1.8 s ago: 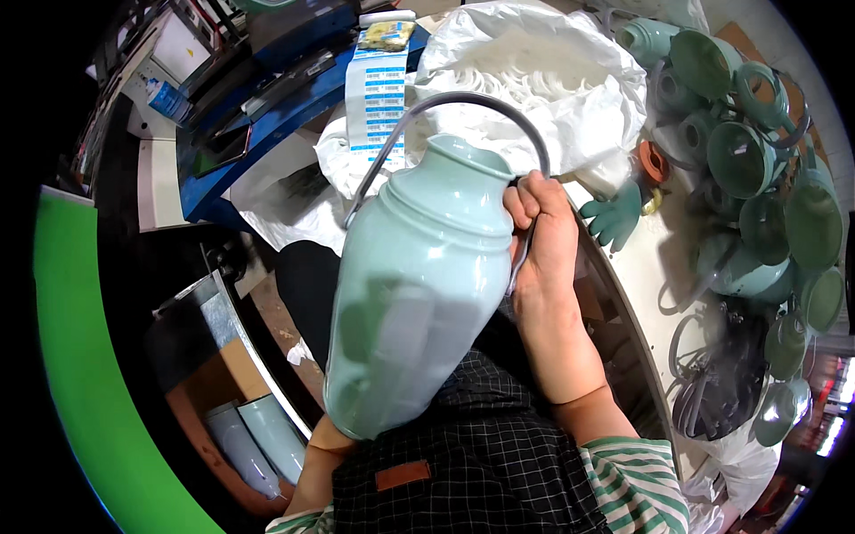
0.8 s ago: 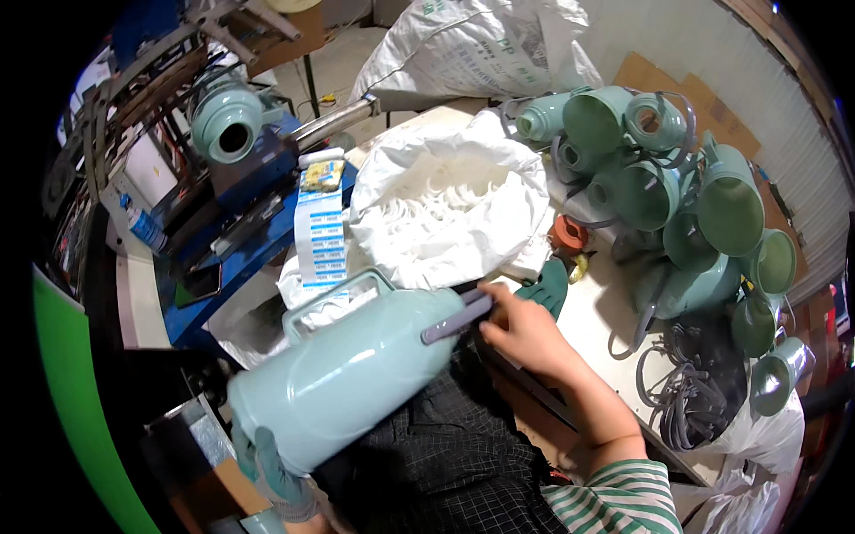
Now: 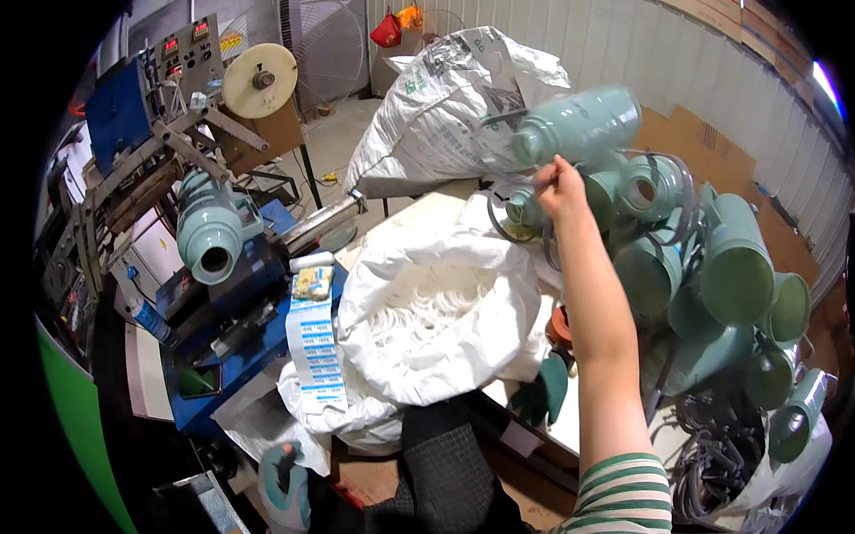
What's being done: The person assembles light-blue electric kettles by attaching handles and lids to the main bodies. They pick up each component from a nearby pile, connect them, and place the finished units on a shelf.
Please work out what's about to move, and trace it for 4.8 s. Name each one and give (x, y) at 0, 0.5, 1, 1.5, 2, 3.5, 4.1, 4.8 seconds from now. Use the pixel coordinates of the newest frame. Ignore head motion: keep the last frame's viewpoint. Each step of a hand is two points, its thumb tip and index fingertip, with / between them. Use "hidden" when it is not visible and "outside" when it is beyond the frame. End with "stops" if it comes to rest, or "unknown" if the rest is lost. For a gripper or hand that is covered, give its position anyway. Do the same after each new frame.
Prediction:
light-blue kettle with gray handle: (577, 127) (451, 204) stops
light-blue kettle body: outside outside outside outside outside (336, 526) (334, 516) (227, 490)
left hand: (294, 468)/(287, 446) (349, 485)/(344, 478) (297, 524)/(286, 521) outside outside (289, 487)/(264, 470) outside/(388, 523) (312, 503)/(257, 474)
right hand: (556, 154)/(554, 163) (541, 150)/(560, 148) (420, 317)/(417, 275) (385, 457)/(365, 435) (451, 319)/(468, 275) (400, 498)/(392, 431) (370, 529)/(359, 500) (285, 495)/(255, 467)

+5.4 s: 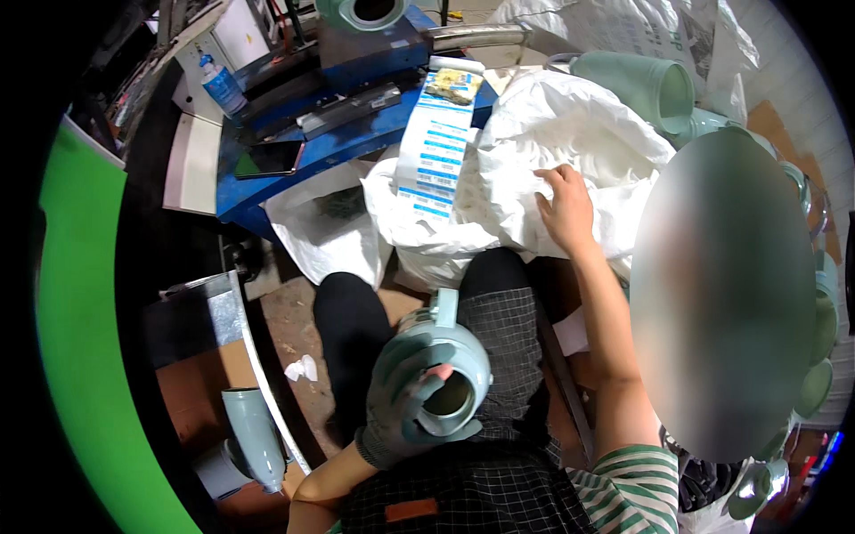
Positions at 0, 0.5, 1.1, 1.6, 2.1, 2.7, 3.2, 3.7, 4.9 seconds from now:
light-blue kettle body: (434, 367) (444, 358) (419, 356) (416, 341) (412, 341) (413, 345) (415, 345) (407, 337) (427, 350)
white sealing ring: hidden (490, 276) (428, 367) (411, 354) (411, 357) (411, 360) (414, 358) (407, 351) (427, 365)
left hand: (477, 422)/(453, 367) (461, 404)/(448, 349) (428, 403)/(418, 372) (419, 393)/(410, 369) (412, 398)/(399, 375) (417, 389)/(401, 368) (423, 396)/(405, 371) (427, 381)/(392, 341) (405, 210)/(393, 183)
right hand: (544, 187)/(541, 180) (521, 258)/(510, 243) (457, 404)/(448, 372) (452, 400)/(437, 368) (439, 390)/(439, 371) (456, 385)/(434, 359) (453, 375)/(435, 358) (440, 391)/(429, 370) (467, 260)/(479, 236)

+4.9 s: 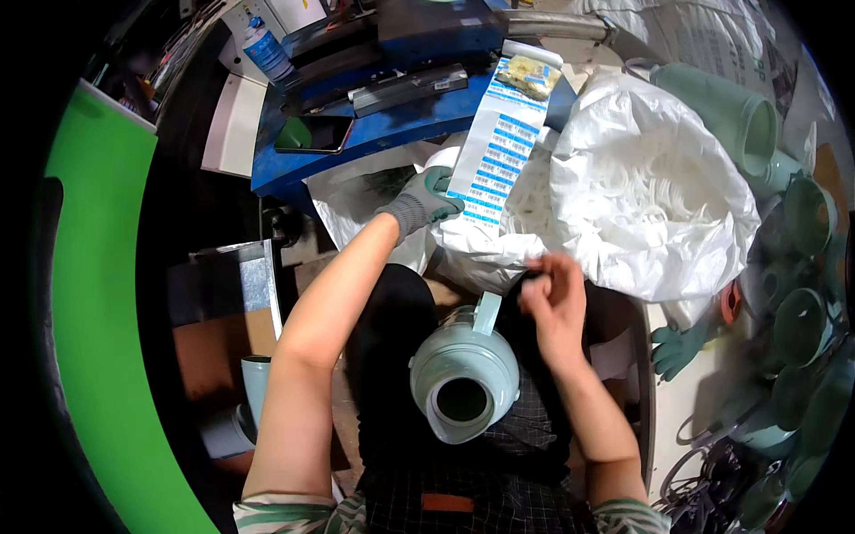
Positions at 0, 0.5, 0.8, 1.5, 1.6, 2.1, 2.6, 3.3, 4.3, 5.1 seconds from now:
light-blue kettle body: (464, 374) (464, 374) (464, 374) (480, 370) (480, 369) (466, 393) (717, 236) outside outside hidden
light-blue kettle body: outside outside outside outside outside outside outside (417, 435) (535, 470) (481, 491)
gray curved handle: hidden hidden hidden hidden hidden hidden hidden hidden (714, 444) (472, 253)
small barcode sticker: hidden (468, 199) (460, 232) (433, 331) (427, 333) (465, 298) hidden hidden hidden hidden
left hand: (461, 206)/(451, 173) (450, 199)/(450, 187) (425, 252)/(422, 245) (397, 329)/(411, 328) (394, 339)/(411, 328) (403, 331)/(379, 286) (491, 65)/(466, 16) (406, 448)/(405, 446) (460, 499)/(474, 477) (425, 295)/(452, 308)
right hand: (524, 282)/(541, 255) (514, 200)/(510, 204) (556, 294)/(549, 286) (525, 469)/(577, 397) (525, 469)/(575, 397) (558, 473)/(563, 398) (710, 397)/(736, 324) outside (678, 456)/(685, 458) (535, 493)/(605, 442)

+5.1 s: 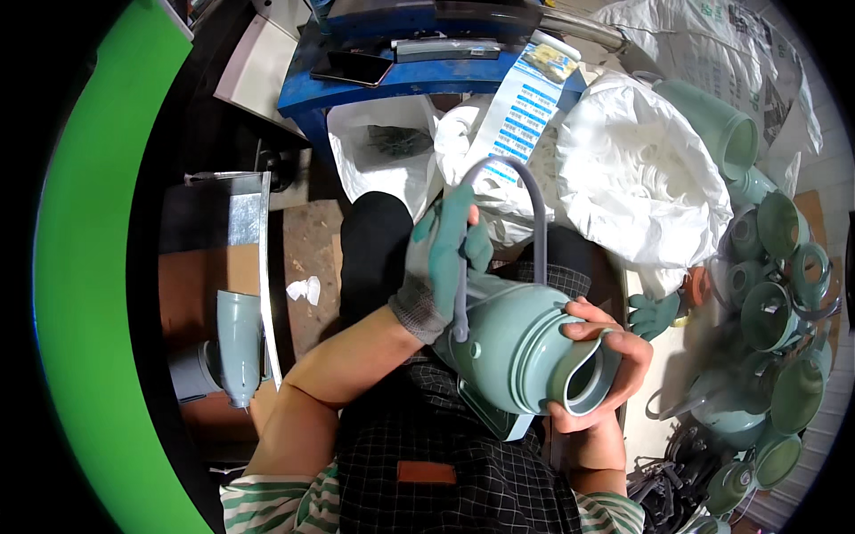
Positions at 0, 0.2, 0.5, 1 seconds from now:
light-blue kettle body: (521, 347) (524, 350) (513, 365) (481, 362)
gray curved handle: (505, 163) (498, 167) (600, 209) (522, 170)
left hand: (458, 192)/(478, 210) (456, 207)/(466, 233) (518, 288)/(520, 278) (414, 226)/(420, 257)
right hand: (542, 401)/(614, 332) (541, 405)/(608, 338) (522, 434)/(588, 364) (649, 413)/(680, 286)

